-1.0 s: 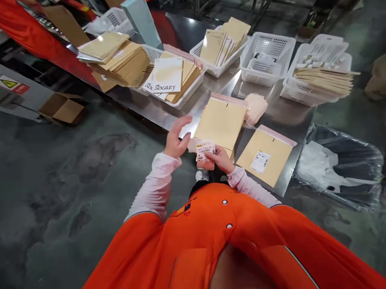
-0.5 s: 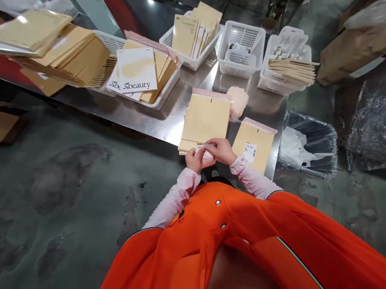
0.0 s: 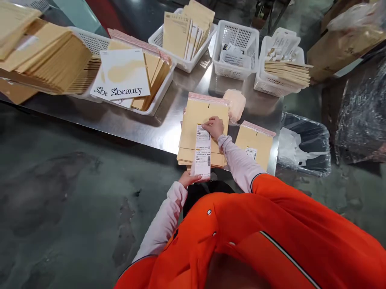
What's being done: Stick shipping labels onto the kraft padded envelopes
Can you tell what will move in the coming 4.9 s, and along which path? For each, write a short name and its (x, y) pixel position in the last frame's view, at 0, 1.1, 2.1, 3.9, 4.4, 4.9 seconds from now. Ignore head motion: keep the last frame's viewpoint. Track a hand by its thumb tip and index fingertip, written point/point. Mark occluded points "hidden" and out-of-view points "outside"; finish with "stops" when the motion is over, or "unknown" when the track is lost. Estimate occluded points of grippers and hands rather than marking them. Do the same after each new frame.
strip of shipping labels: (201, 163) (197, 173) hidden (190, 172) (211, 167) (208, 174)
kraft padded envelope: (204, 125) (197, 129) (253, 149) (254, 151) hidden hidden
kraft padded envelope: hidden hidden (197, 135) (203, 127) (255, 153) (255, 153)
white shipping label: (203, 136) (203, 133) (256, 156) (256, 159) hidden hidden
white shipping label: hidden hidden hidden (202, 140) (248, 159) (248, 159)
left hand: (203, 178)/(201, 172) (205, 184)/(201, 182) unknown
right hand: (202, 124)/(204, 124) (212, 126)/(224, 119) (267, 151)/(271, 149) (223, 127)/(227, 123) (217, 162)/(216, 148) (200, 169)/(201, 166)

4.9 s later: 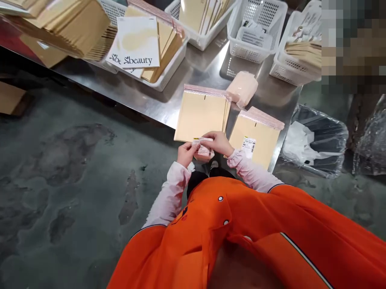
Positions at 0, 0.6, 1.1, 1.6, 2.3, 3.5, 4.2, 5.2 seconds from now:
strip of shipping labels: (204, 150) (194, 161) (188, 143) (191, 142) (203, 149) (199, 137) (196, 148) (195, 143)
kraft padded envelope: (201, 115) (201, 115) (216, 113) (250, 139) (253, 138) hidden hidden hidden
kraft padded envelope: hidden hidden hidden hidden hidden (196, 113) (196, 113) (248, 140)
white shipping label: hidden (198, 124) (215, 123) (247, 147) (250, 147) hidden hidden hidden
white shipping label: hidden hidden hidden hidden hidden hidden (196, 135) (244, 148)
left hand: (201, 142)/(197, 146) (196, 165)/(192, 165) (190, 152)/(189, 151) (194, 149)/(193, 150) (201, 140)/(196, 145) (200, 148)/(198, 149) (201, 147)/(196, 145) (195, 147)/(195, 153)
right hand: (197, 144)/(199, 142) (204, 115)/(212, 106) (230, 116)/(234, 112) (261, 135)/(268, 133) (200, 134)/(202, 135) unknown

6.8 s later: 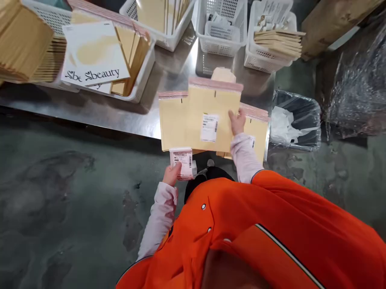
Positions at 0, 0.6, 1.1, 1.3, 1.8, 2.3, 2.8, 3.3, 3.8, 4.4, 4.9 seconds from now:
strip of shipping labels: (182, 163) (195, 155) (193, 161) (188, 161) (187, 158) (184, 168) (184, 156) (186, 157) (191, 151) (194, 154) (185, 163)
kraft padded envelope: (213, 115) (243, 138) (243, 138) (243, 138) (243, 138) (243, 138) (243, 138) hidden hidden hidden hidden
kraft padded envelope: (174, 121) (174, 121) (174, 121) (174, 121) (174, 121) (174, 121) (185, 117) (241, 135) (240, 128) stops
white shipping label: (209, 128) (236, 143) (236, 143) (236, 143) (236, 143) (236, 143) (236, 143) hidden hidden hidden hidden
white shipping label: hidden hidden hidden hidden (185, 144) (185, 126) (186, 127) (235, 143) (236, 132) stops
left hand: (183, 161)/(184, 164) (196, 152)/(189, 149) (188, 148)/(184, 157) (184, 150)/(181, 156) (191, 156)/(186, 155) (188, 175)/(186, 173) (187, 154)/(185, 154) (188, 161)/(185, 161) (196, 167)/(193, 161) (190, 146)/(186, 154) (189, 167)/(186, 168)
right hand: (229, 113)/(230, 109) (192, 149)/(194, 150) (187, 149)/(189, 150) (185, 156)/(186, 152) (181, 136)/(183, 136) (194, 115)/(201, 109) (200, 112)/(202, 111) (253, 135)/(256, 134) (212, 144)/(213, 138) (189, 147)/(189, 149) (181, 119)/(184, 108)

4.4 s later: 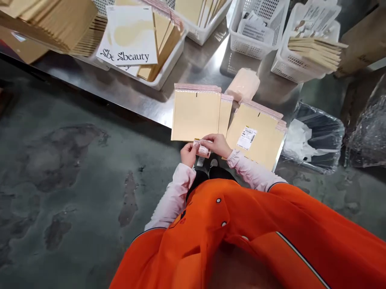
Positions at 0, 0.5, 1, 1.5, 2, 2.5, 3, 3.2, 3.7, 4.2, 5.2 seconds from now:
strip of shipping labels: (203, 149) (192, 157) (181, 142) (203, 142) (196, 142) (194, 143) (191, 144) (204, 142) (198, 147) (192, 160) (208, 143)
kraft padded envelope: (195, 113) (195, 113) (218, 113) (252, 133) (252, 133) (252, 133) hidden hidden hidden hidden hidden
kraft padded envelope: hidden hidden (195, 113) (195, 113) (195, 113) (195, 113) (237, 128) (258, 136) (258, 136) (258, 136) hidden
white shipping label: hidden (194, 123) (215, 124) (248, 138) (248, 138) (248, 138) hidden hidden hidden hidden hidden
white shipping label: hidden hidden hidden hidden (196, 135) (197, 125) (233, 136) (256, 144) (256, 144) (256, 144) hidden
white shipping label: hidden hidden hidden hidden hidden hidden hidden hidden hidden (194, 123) (253, 146)
left hand: (200, 141)/(196, 148) (195, 162)/(191, 162) (185, 152)/(183, 151) (203, 143)/(198, 140) (200, 146)/(195, 144) unknown
right hand: (199, 142)/(200, 143) (196, 112)/(202, 103) (234, 115)/(241, 111) (198, 141)/(199, 138) (191, 126)/(194, 126) (205, 114)/(217, 105) unknown

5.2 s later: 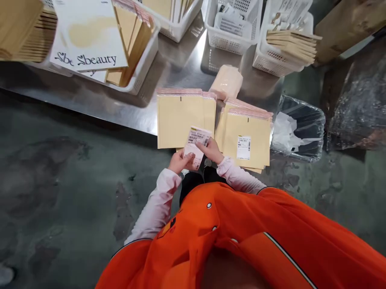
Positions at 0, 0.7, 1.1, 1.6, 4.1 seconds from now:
strip of shipping labels: (196, 148) (184, 159) (179, 162) (187, 149) (191, 149)
left hand: (193, 152)/(190, 151) (189, 164)/(186, 164) (182, 172)/(181, 170) (186, 157)/(187, 159) (191, 159)/(189, 157)
right hand: (192, 146)/(194, 138) (179, 116)/(181, 111) (191, 114)/(199, 107) unknown

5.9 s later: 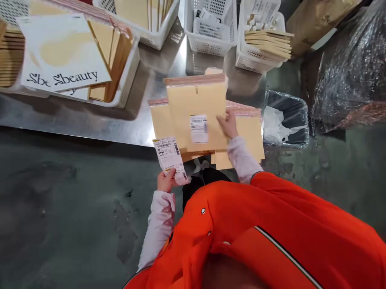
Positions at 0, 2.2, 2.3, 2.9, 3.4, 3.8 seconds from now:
strip of shipping labels: (171, 160) (175, 154) (179, 153) (171, 179) (167, 183) (160, 179)
kraft padded envelope: (162, 122) (237, 140) stops
kraft padded envelope: hidden (152, 140) (152, 140) (152, 140) (152, 140) (180, 128)
white shipping label: hidden hidden hidden hidden (161, 144) (191, 137)
left hand: (176, 166)/(173, 167) (180, 158)/(178, 161) (183, 156)/(181, 160) (165, 171)/(164, 179) (170, 185)/(169, 185) (163, 186)/(160, 185)
right hand: (226, 120)/(227, 113) (253, 134)/(264, 127) unknown

